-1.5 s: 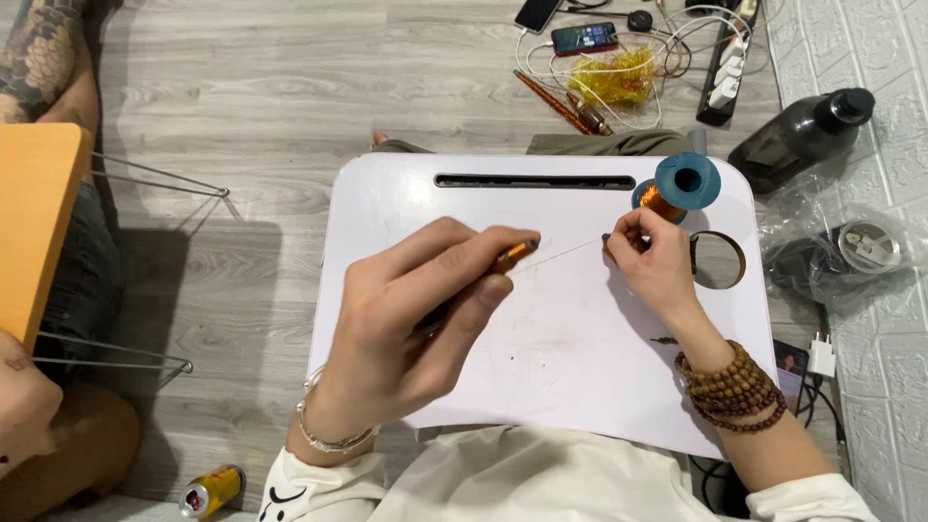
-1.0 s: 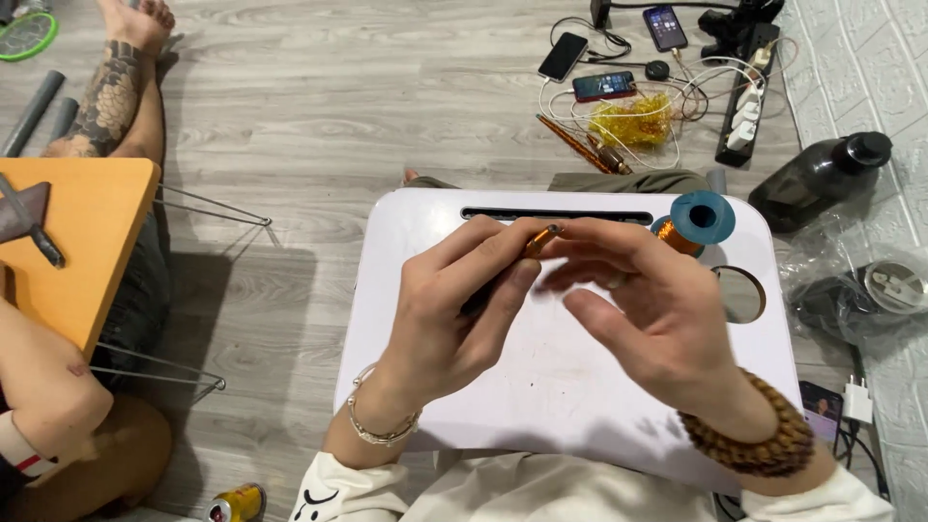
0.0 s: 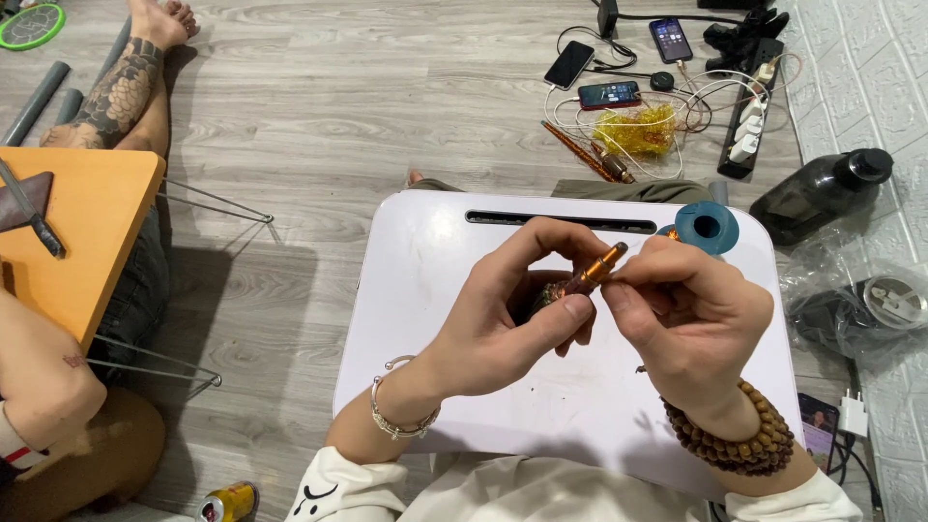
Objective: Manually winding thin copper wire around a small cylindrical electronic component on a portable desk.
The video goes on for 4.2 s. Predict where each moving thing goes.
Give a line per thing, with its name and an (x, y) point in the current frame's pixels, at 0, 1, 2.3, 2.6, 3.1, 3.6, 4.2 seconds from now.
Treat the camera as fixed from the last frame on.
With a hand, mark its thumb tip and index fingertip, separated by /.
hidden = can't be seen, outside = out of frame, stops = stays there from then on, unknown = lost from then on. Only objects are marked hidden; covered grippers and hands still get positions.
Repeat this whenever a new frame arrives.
cylindrical component with copper coil: (574, 284) (580, 282) (593, 287) (587, 292) (596, 283) (592, 290) (579, 278)
left hand: (581, 306)/(598, 253) (577, 305)/(590, 272) (585, 310)/(621, 270) (593, 318)/(622, 258) (593, 306)/(621, 265) (595, 329)/(628, 263) (585, 307)/(606, 256)

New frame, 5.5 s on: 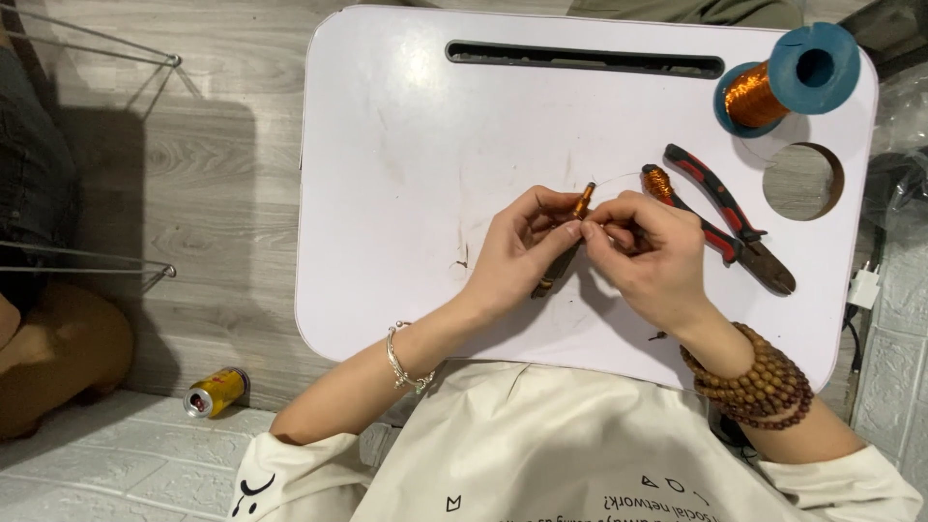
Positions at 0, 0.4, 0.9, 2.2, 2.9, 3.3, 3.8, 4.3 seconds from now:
thin copper wire strand: (587, 219) (594, 232) (603, 228) stops
left hand: (582, 228)/(582, 203) (584, 233)/(589, 200) (577, 240)/(596, 204) (578, 242)/(597, 226) (577, 244)/(599, 225) (572, 245)/(587, 218) (566, 243)/(582, 224) (569, 247)/(589, 231)
right hand: (580, 220)/(587, 225) (595, 230)/(602, 238) (609, 234)/(616, 228) (601, 231)/(608, 236) (610, 242)/(616, 234) stops

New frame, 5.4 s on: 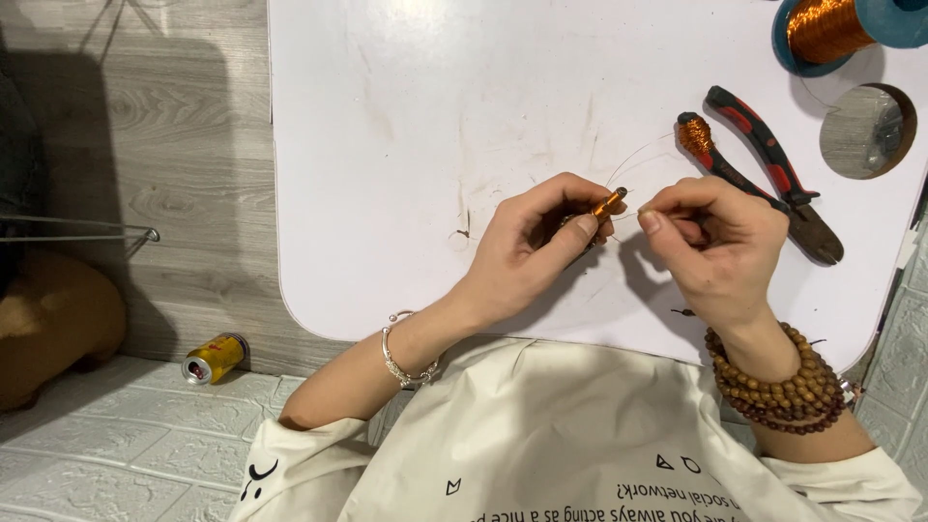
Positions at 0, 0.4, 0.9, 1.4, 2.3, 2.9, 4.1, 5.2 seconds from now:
cylindrical component with copper coil: (596, 216) (577, 208) (577, 204) (587, 213) stops
thin copper wire strand: (635, 213) (617, 185) (609, 200) (608, 211) stops
left hand: (589, 225)/(613, 208) (581, 216)/(598, 201) (584, 207)/(599, 192) (587, 219)/(605, 203) (586, 225)/(611, 206) (583, 230)/(611, 214) (584, 224)/(611, 199) (587, 221)/(610, 191)
right hand: (643, 219)/(649, 208) (612, 232)/(611, 202) (614, 199)/(604, 224) (610, 219)/(614, 230) (611, 220)/(611, 236) (607, 226)/(609, 245) (603, 228)/(605, 244) (603, 220)/(603, 240)

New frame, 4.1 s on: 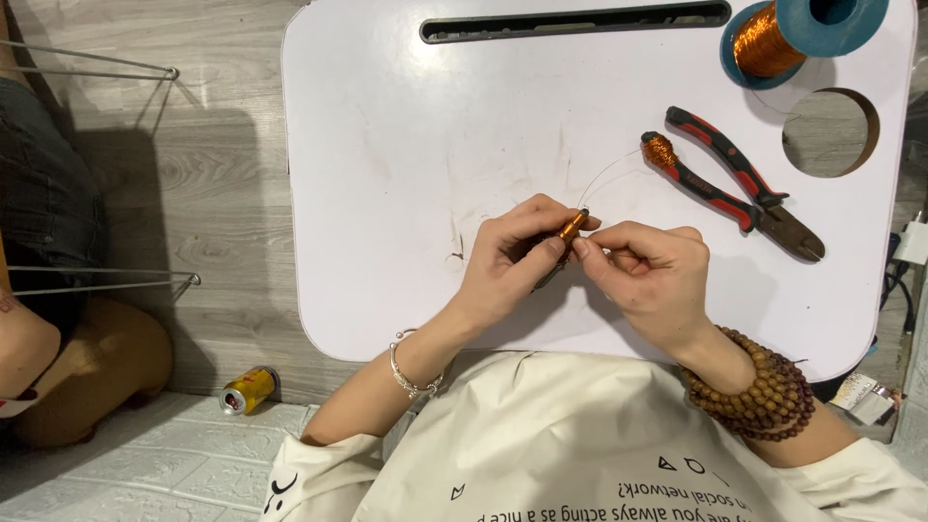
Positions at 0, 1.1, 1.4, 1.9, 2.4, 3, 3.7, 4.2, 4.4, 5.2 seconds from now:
cylindrical component with copper coil: (564, 238) (567, 232) (561, 236) (554, 248) (546, 261) (545, 267) (563, 248) (559, 256) (562, 255) (566, 249)
right hand: (580, 242)/(583, 257) (579, 235)/(582, 253) (575, 240)/(580, 254) (569, 249)/(575, 263) (565, 259)/(568, 274) (569, 255)/(572, 267) (579, 247)/(587, 268) stops

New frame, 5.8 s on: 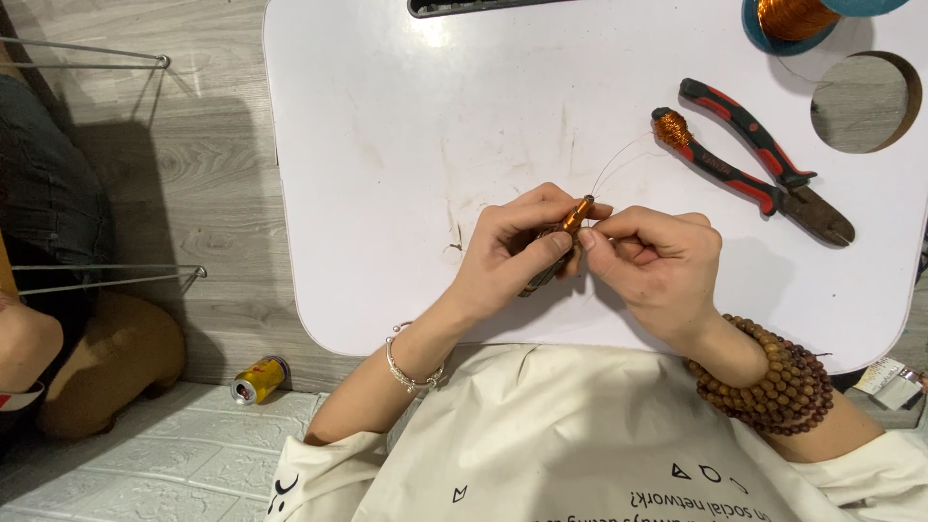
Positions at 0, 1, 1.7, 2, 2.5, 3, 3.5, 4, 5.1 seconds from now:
left hand: (564, 239)/(591, 205) (573, 238)/(591, 212) (573, 241)/(568, 214) (582, 253)/(581, 219) (586, 249)/(589, 215) (569, 251)/(577, 222) (562, 261)/(576, 236) (561, 263)/(572, 241) (566, 263)/(573, 244)
right hand: (581, 232)/(586, 251) (587, 229)/(594, 248) (592, 229)/(599, 252) (599, 237)/(606, 256) (602, 228)/(604, 241) (594, 233)/(597, 246) (609, 248)/(612, 241) (602, 247)/(605, 243) (603, 247)/(604, 243)

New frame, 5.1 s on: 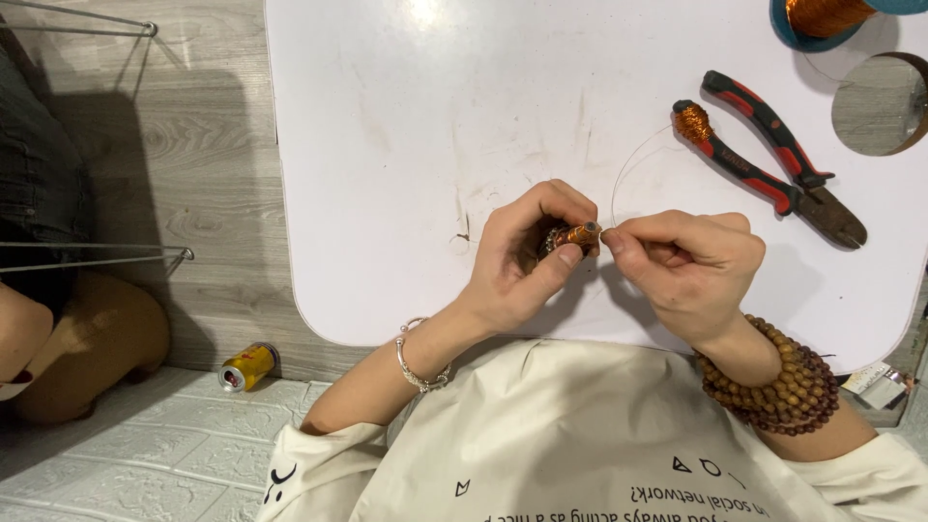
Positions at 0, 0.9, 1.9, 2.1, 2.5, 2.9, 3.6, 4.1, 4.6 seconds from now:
cylindrical component with copper coil: (573, 238) (575, 241) (567, 213) (565, 212) (560, 208) (564, 210) (554, 226) (565, 226) (591, 281)
thin copper wire strand: (609, 226) (612, 228) (620, 211) (619, 208) (621, 212) (620, 209) (616, 207) (627, 207) (657, 277)
left hand: (580, 253)/(587, 233) (567, 259)/(587, 237) (583, 227)/(595, 183) (572, 224)/(590, 191) (571, 221)/(583, 193) (562, 218)/(587, 196) (555, 220)/(580, 200) (568, 224)/(586, 205) (587, 288)/(615, 266)
right hand: (613, 238)/(615, 234) (611, 241)/(615, 234) (636, 213)/(638, 214) (634, 210)/(635, 210) (634, 219)/(639, 217) (631, 212)/(634, 214) (620, 212)/(624, 230) (629, 209)/(632, 229) (662, 285)/(688, 239)

